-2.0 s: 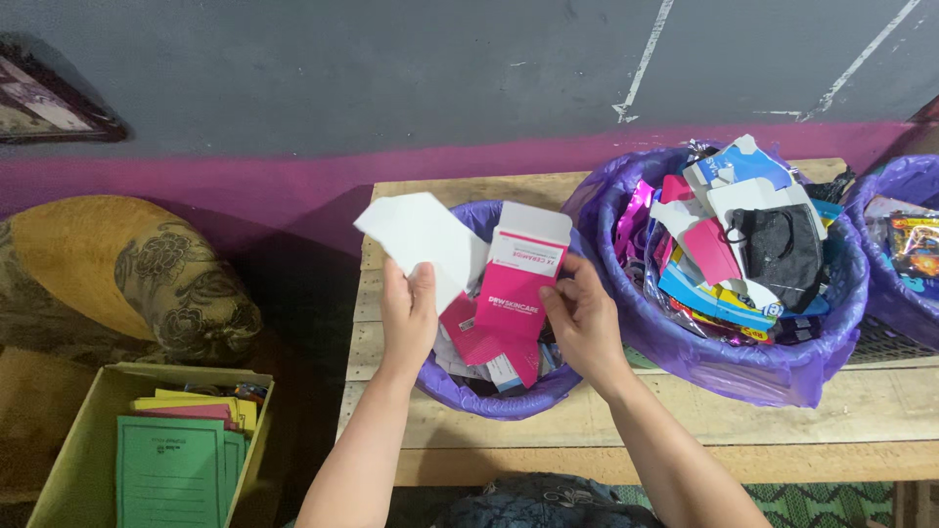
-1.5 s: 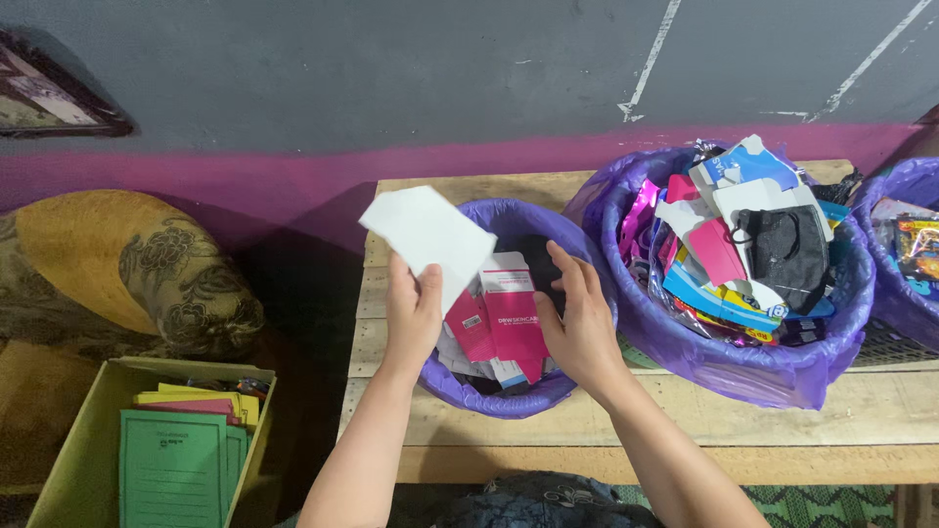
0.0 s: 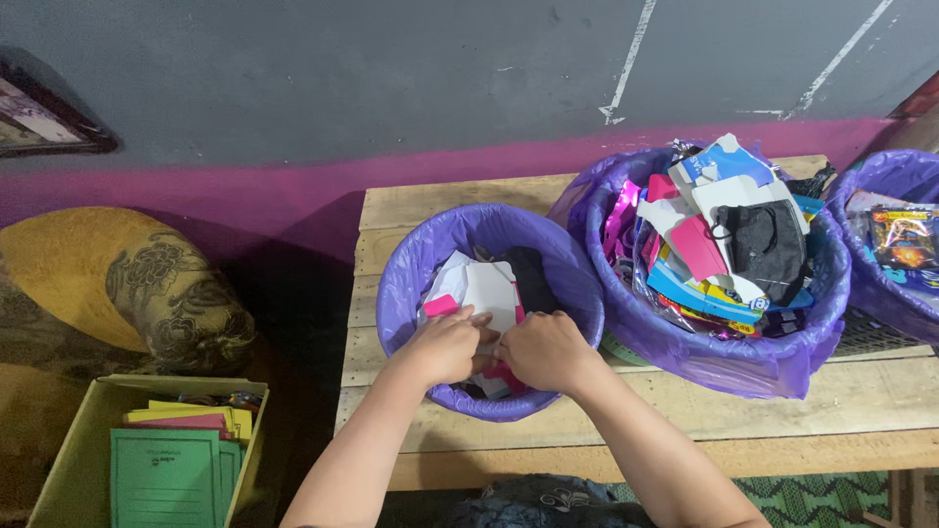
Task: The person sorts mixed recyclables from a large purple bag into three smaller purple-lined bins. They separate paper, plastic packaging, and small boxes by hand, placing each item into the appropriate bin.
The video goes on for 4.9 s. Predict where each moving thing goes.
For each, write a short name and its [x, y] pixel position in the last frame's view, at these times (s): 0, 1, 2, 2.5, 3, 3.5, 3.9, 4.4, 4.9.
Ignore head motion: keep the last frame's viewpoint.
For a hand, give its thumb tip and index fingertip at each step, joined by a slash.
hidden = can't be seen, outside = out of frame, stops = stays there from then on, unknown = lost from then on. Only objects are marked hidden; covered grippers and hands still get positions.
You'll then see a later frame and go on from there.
green carton with white back: hidden hidden hidden hidden hidden [692, 238] [470, 241] [446, 251] [482, 274]
black face mask: [763, 246] [763, 246] [759, 220] [763, 229] [753, 237] [747, 273] [553, 288] [514, 278] [514, 278]
left hand: [494, 368]/[494, 337] [658, 300]/[675, 271] [667, 307]/[659, 291] [663, 307]/[656, 291] [662, 307]/[645, 296] [656, 245]/[633, 189] [446, 252]/[434, 233] [419, 268]/[404, 243] [452, 289]/[438, 250]
right hand: [501, 353]/[516, 358] [705, 266]/[738, 221] [702, 273]/[732, 212] [734, 256]/[753, 209] [742, 268]/[741, 247] [698, 267]/[710, 262] [566, 288]/[565, 258] [522, 314]/[535, 254] [511, 324]/[525, 257]

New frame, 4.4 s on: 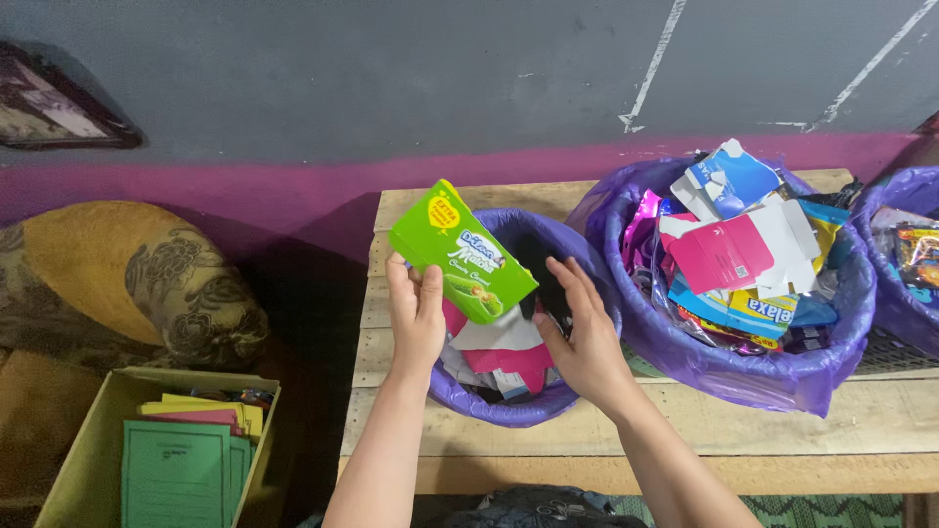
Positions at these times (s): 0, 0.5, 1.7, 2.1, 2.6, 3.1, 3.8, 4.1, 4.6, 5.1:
green carton with white back: [462, 252] [498, 277] [490, 335] stops
pink and white flattened carton: [729, 252] [729, 252] [729, 252] [748, 248] [753, 264] [773, 270] [791, 274] [777, 275] [774, 284] [795, 286]
torn blue carton piece: [732, 177] [732, 177] [732, 177] [732, 177] [732, 177] [732, 177] [732, 177] [725, 209] [745, 208] [744, 203]
left hand: [435, 268]/[420, 243] [467, 291]/[454, 250] [510, 315]/[546, 305] [676, 305]/[719, 285] [682, 299]/[689, 278] [692, 289]/[699, 231] [702, 277]/[713, 245] [704, 258]/[696, 211] [714, 263]/[719, 240] [725, 280]/[745, 259]
right hand: [537, 318]/[552, 258] [526, 328]/[542, 261] [627, 322]/[613, 312] [761, 254]/[800, 205] [756, 256]/[820, 199] [767, 250]/[802, 204] [767, 250]/[787, 221] [782, 246]/[799, 219] [771, 253]/[776, 228] [753, 266]/[752, 245]

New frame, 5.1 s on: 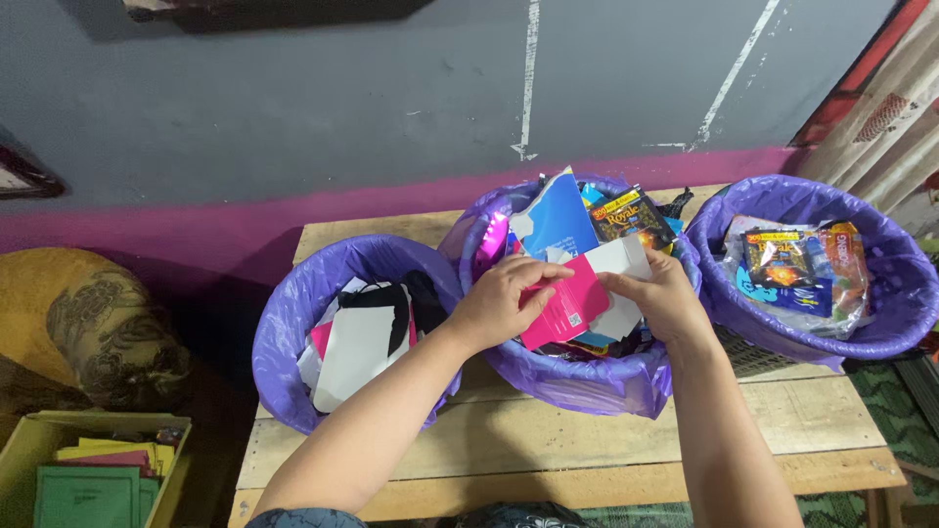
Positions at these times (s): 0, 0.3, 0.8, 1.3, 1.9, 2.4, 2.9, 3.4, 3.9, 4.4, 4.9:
pink and white flattened carton: [575, 296] [576, 290] [554, 282] [493, 269] [376, 341] [352, 386] stops
torn blue carton piece: [555, 221] [570, 214] [530, 211] [452, 185] [243, 226] [243, 231] [299, 237] [260, 238] [358, 278] [301, 239] [277, 239]
white creased carton piece: hidden hidden hidden [539, 224] [333, 230] [335, 251] [361, 308] [347, 337] [335, 343] [335, 343] hidden
torn white carton scrap with blue and yellow print: hidden hidden hidden hidden [292, 203] [296, 217] [341, 246] [300, 256] [377, 302] [342, 306] [315, 335]
left hand: [553, 293]/[567, 273] [549, 278]/[524, 211] [532, 268]/[536, 245] [463, 226]/[476, 221] [279, 240]/[284, 230] [283, 254]/[289, 236] [323, 273]/[326, 254] [292, 268]/[300, 246] [354, 302]/[373, 278] [312, 273]/[326, 258] [298, 264]/[307, 254]
right hand: [602, 279]/[603, 259] [614, 271]/[611, 262] [602, 266]/[607, 238] [567, 244]/[575, 224] [432, 291]/[439, 276] [400, 310]/[412, 272] [407, 316]/[418, 282] [394, 324]/[398, 289] [397, 320]/[414, 289] [418, 308]/[423, 304] [407, 321]/[411, 301]

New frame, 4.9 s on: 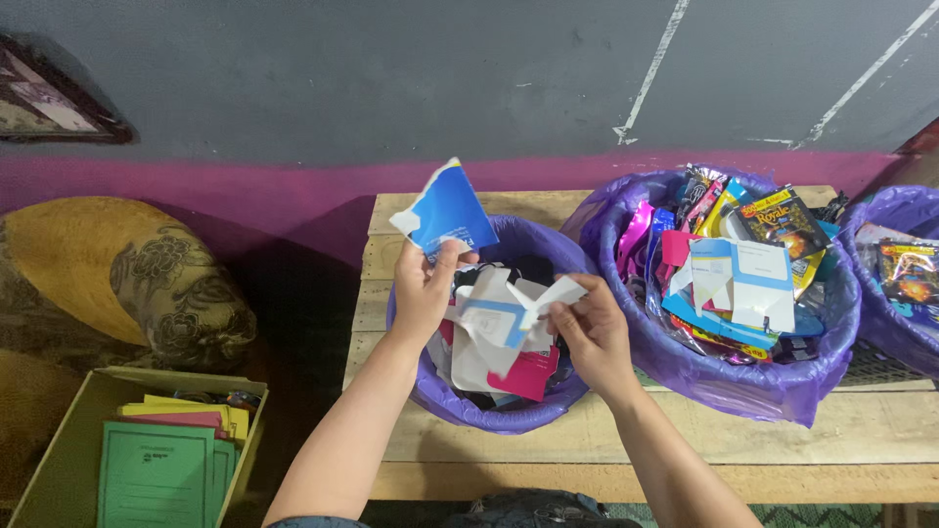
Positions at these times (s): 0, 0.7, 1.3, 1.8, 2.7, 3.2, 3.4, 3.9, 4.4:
torn blue carton piece: [446, 214] [527, 293] [521, 308] [514, 329] [519, 318] [500, 323] [501, 325] [502, 335] [480, 323]
torn white carton scrap with blue and yellow print: [505, 318] [490, 353] [490, 353] [490, 353] [490, 353] hidden hidden hidden hidden
left hand: [452, 243]/[456, 233] [513, 299]/[499, 276] [495, 279]/[496, 267] [497, 281]/[499, 280] [503, 294]/[494, 288] [482, 284]/[476, 282] [499, 306]/[502, 291] [520, 364]/[526, 322] [648, 302]/[664, 290]
right hand: [557, 309]/[560, 289] [543, 313]/[547, 309] [528, 335]/[542, 283] [524, 343]/[536, 288] [539, 318]/[548, 284] [528, 321]/[527, 305] [530, 322]/[527, 315] [534, 344]/[528, 334] [720, 302]/[718, 272]

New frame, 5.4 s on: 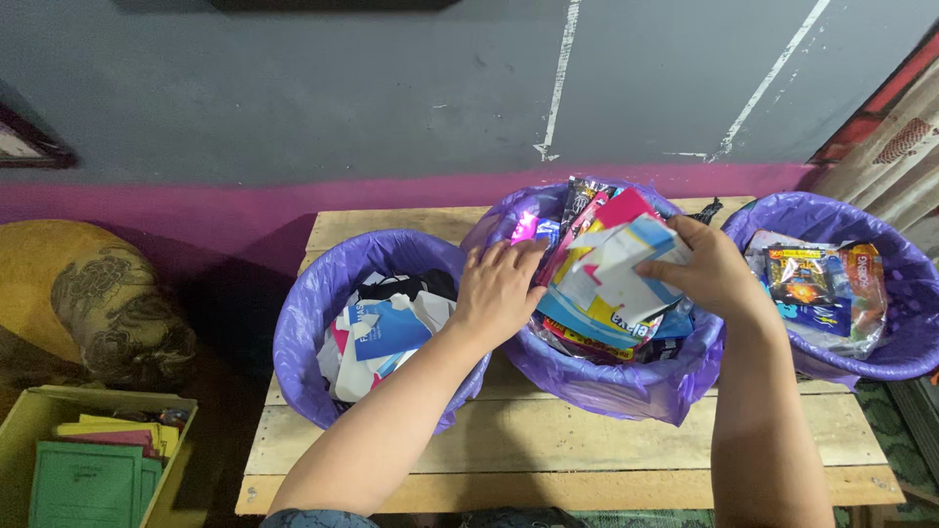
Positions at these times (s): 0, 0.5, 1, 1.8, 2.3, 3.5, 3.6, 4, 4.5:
small pink flattened box: [624, 210] [680, 183] [716, 193] [358, 285] [345, 285] [352, 290] stops
white flattened box with blue and yellow stripes: [624, 271] [637, 248] [646, 241] [436, 310] [424, 319] [384, 310] [378, 302] [386, 320] [378, 326]
left hand: [544, 289]/[542, 236] [571, 285]/[572, 246] [551, 266]/[544, 221] [335, 295]/[339, 274] [333, 307]/[322, 270] [354, 313]/[357, 311] [343, 303]/[345, 303] [345, 330]/[351, 316] [342, 314]/[340, 305]
right hand: [640, 269]/[648, 231] [647, 249]/[649, 225] [657, 250]/[655, 227] [440, 306]/[443, 286] [440, 310]/[435, 301] [417, 326]/[421, 307] [416, 327]/[426, 296] [429, 335]/[421, 292] [416, 333]/[429, 286]

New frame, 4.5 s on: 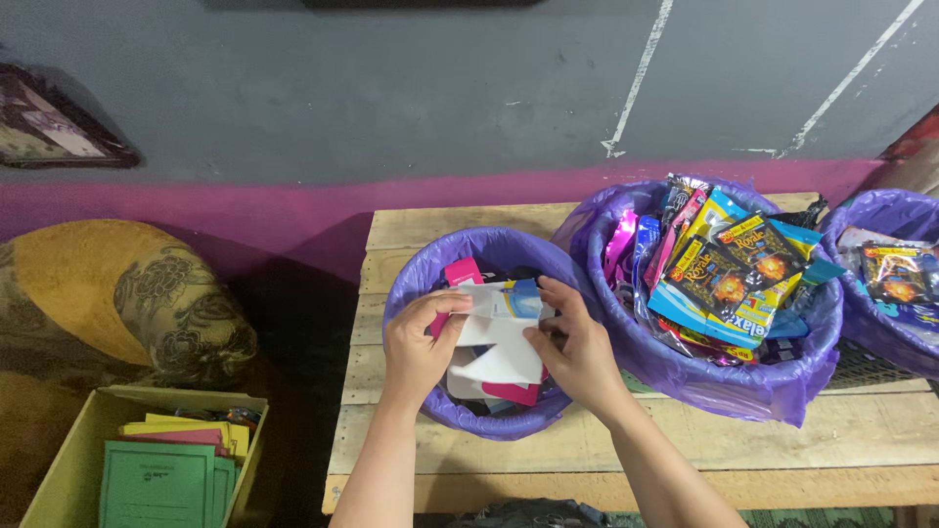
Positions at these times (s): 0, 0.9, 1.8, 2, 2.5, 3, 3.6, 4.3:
black Royale sachet: [759, 251] [759, 251] [759, 251] [759, 251] [746, 252] [887, 260] [937, 265] [931, 259]
black Royale sachet: [712, 276] [712, 276] [712, 276] [712, 276] [728, 288] [737, 310] [851, 276] outside
yellow and blue candy bag: [717, 217] [717, 217] [717, 217] [717, 217] [717, 217] [717, 217] [717, 217] [735, 265]
left hand: [461, 313]/[464, 304] [585, 358]/[592, 337] [739, 309]/[747, 288] [737, 308]/[748, 289] [718, 308]/[710, 250] [731, 316]/[703, 245] [827, 258]/[810, 222] [766, 267]/[772, 229]
right hand: [534, 332]/[545, 285] [619, 335]/[609, 321] [815, 275]/[822, 256] [805, 260]/[804, 243] [754, 270]/[771, 216] [916, 261]/[933, 230] [920, 283]/[911, 264] [922, 291]/outside

